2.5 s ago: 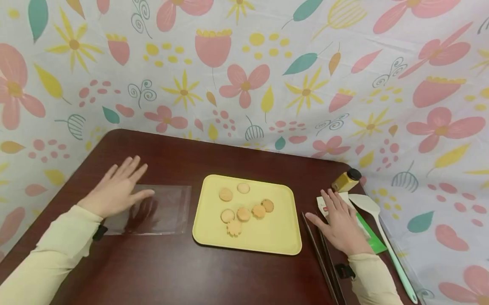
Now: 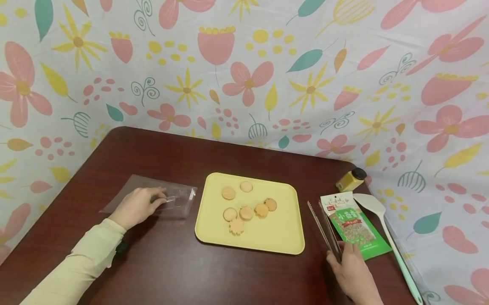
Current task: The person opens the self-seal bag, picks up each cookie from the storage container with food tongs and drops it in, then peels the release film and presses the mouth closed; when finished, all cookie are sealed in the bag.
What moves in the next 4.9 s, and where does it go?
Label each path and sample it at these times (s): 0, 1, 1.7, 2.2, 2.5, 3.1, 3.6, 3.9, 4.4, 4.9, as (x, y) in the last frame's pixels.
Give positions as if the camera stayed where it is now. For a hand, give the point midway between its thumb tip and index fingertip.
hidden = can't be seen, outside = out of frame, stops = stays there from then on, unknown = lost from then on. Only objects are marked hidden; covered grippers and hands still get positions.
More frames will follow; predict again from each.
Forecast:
clear plastic self-seal bag: (154, 197) (159, 190) (164, 189) (164, 188) (165, 189) (165, 190) (165, 190) (166, 189) stops
metal food tongs: (329, 237) (290, 208) (263, 212) (259, 211) (259, 210) (259, 210) (259, 207) (254, 202) (234, 202) (221, 205)
round golden cookie: (228, 193) (228, 193) (228, 193) (228, 193) (228, 193) (228, 193) (227, 190) (222, 184) (198, 187) (185, 194)
left hand: (174, 200) (173, 193) (174, 190) (174, 190) (174, 191) stops
right hand: (342, 248) (304, 213) (277, 215) (274, 213) (272, 212) (272, 212) (272, 210) (268, 207) (250, 207) (236, 209)

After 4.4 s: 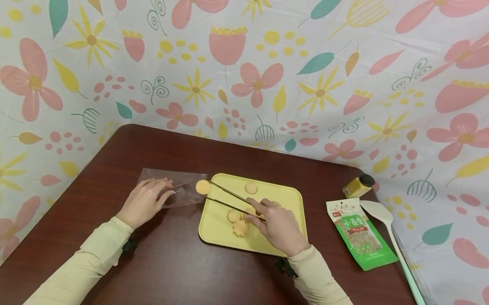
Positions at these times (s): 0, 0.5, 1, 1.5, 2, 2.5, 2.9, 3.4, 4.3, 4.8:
metal food tongs: (239, 204) (226, 207) (218, 205) (212, 202) (204, 199) (199, 197) (193, 197) (192, 199) (213, 203) (238, 210)
round golden cookie: (203, 187) (190, 193) (182, 194) (177, 192) hidden hidden hidden hidden hidden hidden
right hand: (254, 209) (241, 211) (233, 209) (225, 205) (218, 201) (213, 199) (211, 200) (210, 200) (229, 207) (253, 214)

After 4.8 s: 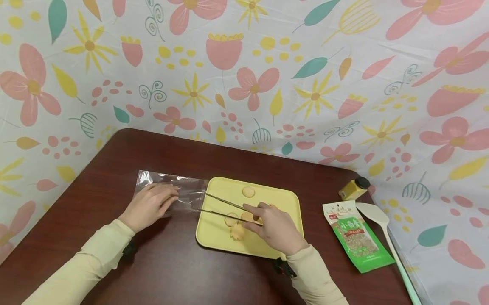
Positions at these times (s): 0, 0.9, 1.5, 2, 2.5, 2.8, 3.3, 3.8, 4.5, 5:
metal food tongs: (235, 213) (284, 220) (284, 232) (282, 232) (278, 231) (278, 231) (280, 230) (284, 235) (285, 235) (285, 229)
right hand: (250, 217) (297, 224) (299, 236) (295, 237) (292, 237) (293, 237) (295, 236) (297, 241) (297, 242) (297, 235)

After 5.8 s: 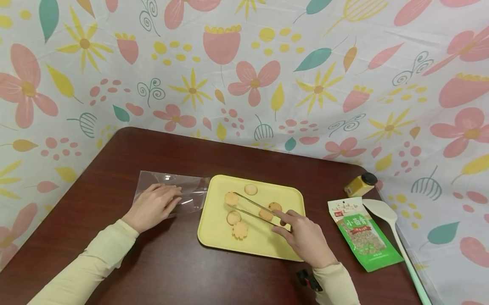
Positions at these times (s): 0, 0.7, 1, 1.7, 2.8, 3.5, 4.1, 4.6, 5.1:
metal food tongs: (267, 215) (247, 211) (237, 208) (227, 205) (213, 203) (216, 204) (233, 208) (254, 208) (277, 211)
scalloped golden cookie: (231, 199) (212, 195) (202, 193) (192, 195) (181, 195) stops
right hand: (279, 220) (260, 213) (250, 211) (239, 208) (226, 204) (229, 207) (245, 211) (266, 212) (289, 213)

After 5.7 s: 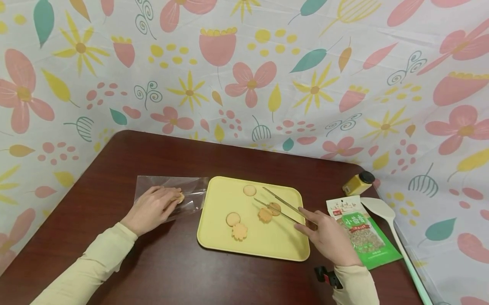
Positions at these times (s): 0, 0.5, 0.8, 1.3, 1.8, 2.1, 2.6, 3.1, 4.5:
metal food tongs: (290, 213) (283, 210) (281, 209) (280, 209) (279, 209) (279, 208) (278, 207) (263, 202) (223, 205)
round pale cookie: (249, 191) (249, 191) (249, 191) (249, 191) (249, 190) (250, 190) (247, 188) (230, 186) (188, 196)
right hand: (304, 217) (297, 214) (294, 213) (293, 211) (292, 211) (292, 211) (291, 210) (277, 207) (236, 209)

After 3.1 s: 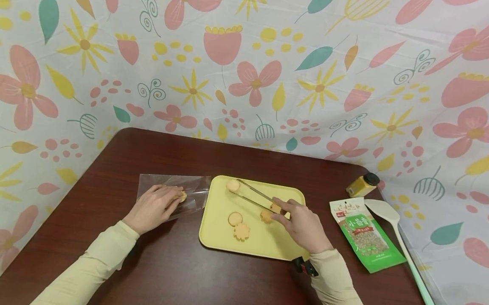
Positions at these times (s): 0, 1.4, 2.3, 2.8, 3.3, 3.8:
metal food tongs: (266, 202) (226, 205) (214, 205) (220, 206) (235, 208) (253, 211)
round pale cookie: (233, 186) (191, 195) (181, 198) stops
right hand: (280, 208) (239, 209) (226, 208) (231, 210) (247, 211) (267, 216)

